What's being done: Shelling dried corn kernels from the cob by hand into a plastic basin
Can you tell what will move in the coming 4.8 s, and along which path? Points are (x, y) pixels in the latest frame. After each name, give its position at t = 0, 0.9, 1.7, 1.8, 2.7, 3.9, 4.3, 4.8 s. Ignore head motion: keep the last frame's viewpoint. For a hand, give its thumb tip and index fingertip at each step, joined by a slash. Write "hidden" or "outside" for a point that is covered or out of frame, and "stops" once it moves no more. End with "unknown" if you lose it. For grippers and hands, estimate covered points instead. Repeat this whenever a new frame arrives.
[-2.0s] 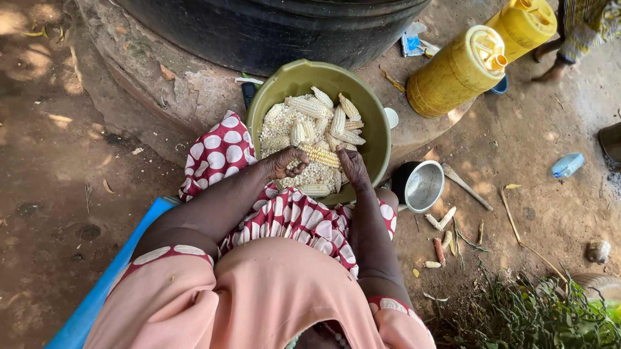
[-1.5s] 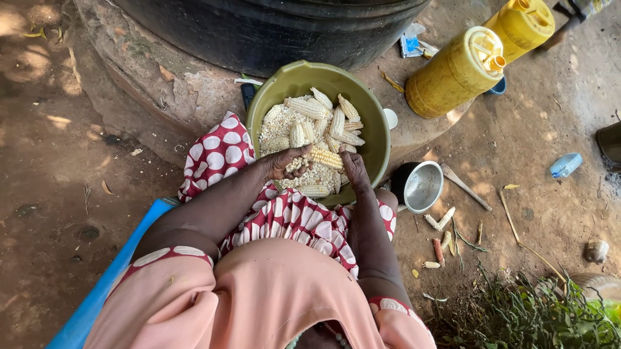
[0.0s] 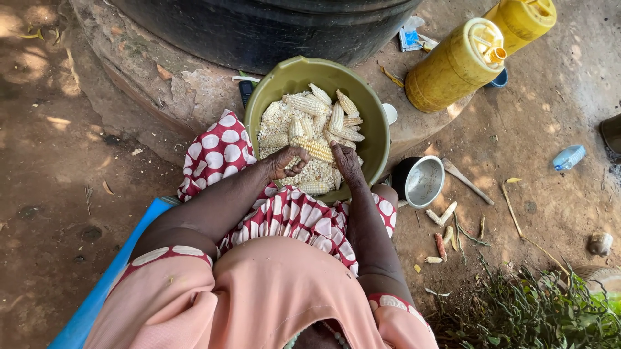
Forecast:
pale yellow dried corn cob: (315, 149) (314, 146) (311, 142) (310, 140) stops
right hand: (331, 141)/(335, 161) (333, 140)/(333, 161) (330, 140)/(328, 159) (330, 139)/(328, 159) (327, 141)/(324, 162) (320, 139)/(315, 145) (328, 138)/(319, 152) (328, 141)/(319, 156)

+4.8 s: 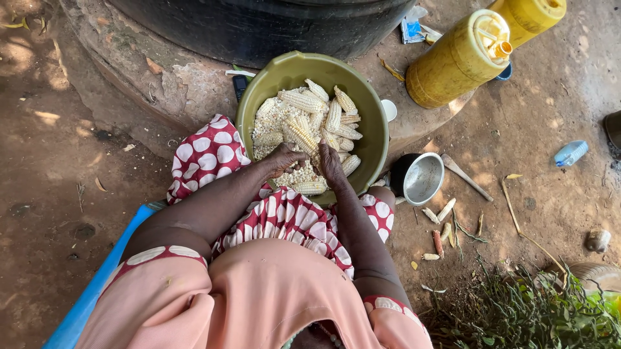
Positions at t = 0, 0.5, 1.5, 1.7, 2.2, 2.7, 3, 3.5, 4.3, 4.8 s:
left hand: (311, 157)/(303, 155) (312, 155)/(308, 157) (310, 159)/(306, 160) (305, 162)/(307, 162) (306, 164)/(305, 161) (316, 156)/(311, 161) (313, 158)/(310, 161) (315, 147)/(309, 161) stops
right hand: (326, 138)/(317, 153) (318, 137)/(311, 146) (312, 142)/(309, 150) (314, 138)/(312, 147) (313, 139)/(310, 149) (324, 137)/(314, 141) (326, 137)/(316, 143) (319, 137)/(311, 136) stops

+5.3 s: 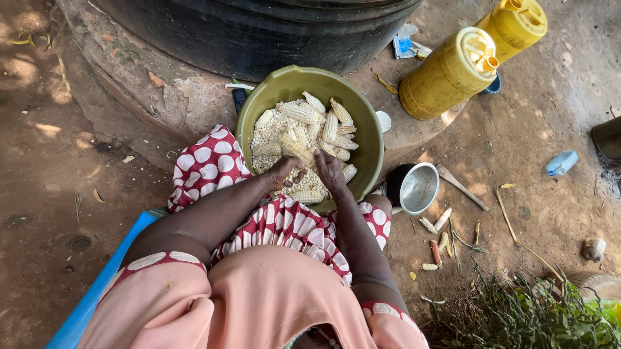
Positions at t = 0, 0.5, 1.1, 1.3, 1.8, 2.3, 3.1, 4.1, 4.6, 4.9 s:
pale yellow dried corn cob: (298, 150) (307, 154) (300, 152) (302, 154) (308, 154) (314, 157) (315, 156) (315, 157) (314, 164) (314, 165)
left hand: (302, 165)/(304, 168) (304, 142)/(306, 159) (304, 160)/(301, 164) (303, 168)/(301, 169) (306, 155)/(302, 164) (305, 146)/(302, 159) (303, 145)/(304, 162) (301, 146)/(303, 162) (304, 163)/(301, 169) (302, 166)/(301, 171)
right hand: (315, 149)/(312, 161) (321, 151)/(320, 164) (317, 152)/(316, 163) (320, 151)/(318, 164) (325, 151)/(326, 165) (328, 152)/(329, 165) (330, 151)/(329, 165) (329, 153)/(331, 165) (328, 155)/(325, 163) (326, 156)/(329, 169)

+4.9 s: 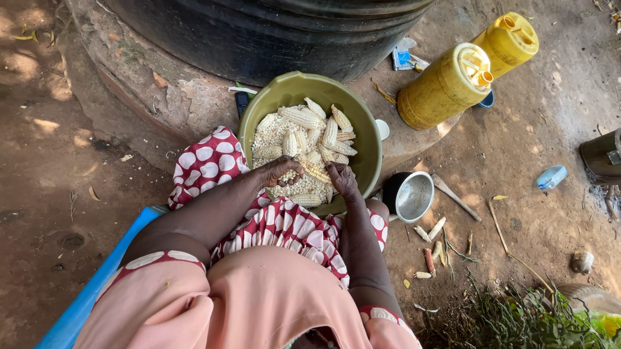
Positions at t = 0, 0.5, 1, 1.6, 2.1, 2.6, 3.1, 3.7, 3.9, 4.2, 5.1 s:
pale yellow dried corn cob: (314, 171) (314, 170) (318, 177) (315, 176) (318, 174) (319, 174) (315, 169) (308, 164) stops
left hand: (303, 171)/(302, 176) (300, 171)/(298, 174) (305, 173)/(302, 183) (295, 184)/(296, 184) (305, 158)/(300, 173) (309, 164)/(302, 176) (306, 154)/(304, 165) (301, 148)/(301, 157) (299, 149)/(299, 157) (302, 147)/(299, 157) (305, 151)/(301, 159)
right hand: (327, 162)/(329, 176) (329, 160)/(328, 174) (329, 166)/(327, 175) (326, 167)/(330, 180) (328, 163)/(330, 176) (330, 163)/(331, 176) (327, 170)/(327, 162) (322, 158)/(321, 174) (324, 156)/(322, 172) (321, 156)/(317, 169) (321, 156)/(317, 170)

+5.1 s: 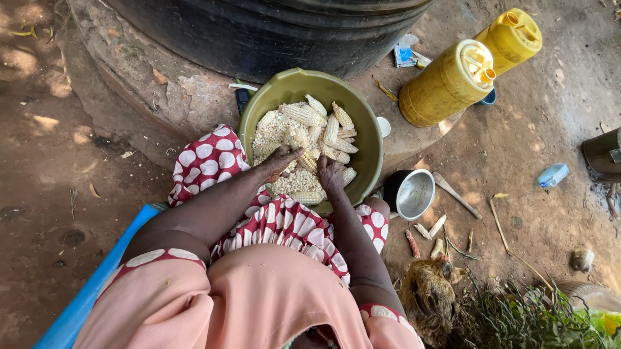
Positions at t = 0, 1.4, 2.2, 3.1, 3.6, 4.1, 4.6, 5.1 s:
left hand: (305, 147)/(301, 155) (308, 151)/(305, 163) (310, 158)/(306, 168) (309, 168)/(306, 168) (311, 163)/(305, 165) (305, 163)/(302, 164) (308, 160)/(303, 166) (310, 160)/(305, 166)
right hand: (322, 152)/(317, 166) (319, 154)/(314, 168) (320, 152)/(315, 167) (322, 152)/(316, 164) (317, 152)/(312, 162) (318, 142)/(308, 152) (309, 151)/(314, 157) (310, 154)/(312, 164)

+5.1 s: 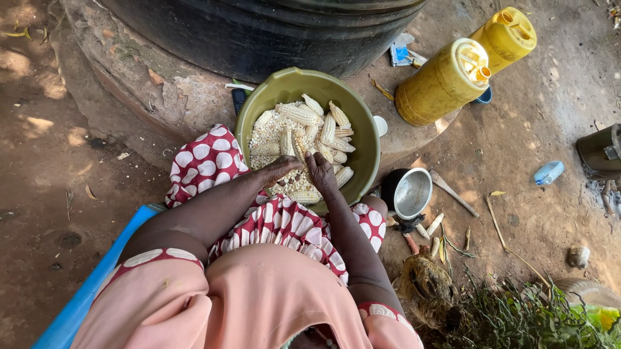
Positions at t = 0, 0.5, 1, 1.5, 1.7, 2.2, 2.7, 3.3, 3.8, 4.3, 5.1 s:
left hand: (307, 159)/(302, 164) (303, 165)/(300, 170) (305, 163)/(300, 166) (300, 171)/(299, 168) (302, 166)/(300, 166) (305, 160)/(301, 167) (298, 166)/(296, 169) (301, 161)/(299, 164) (304, 163)/(301, 169) (307, 149)/(302, 163) (308, 154)/(301, 169)

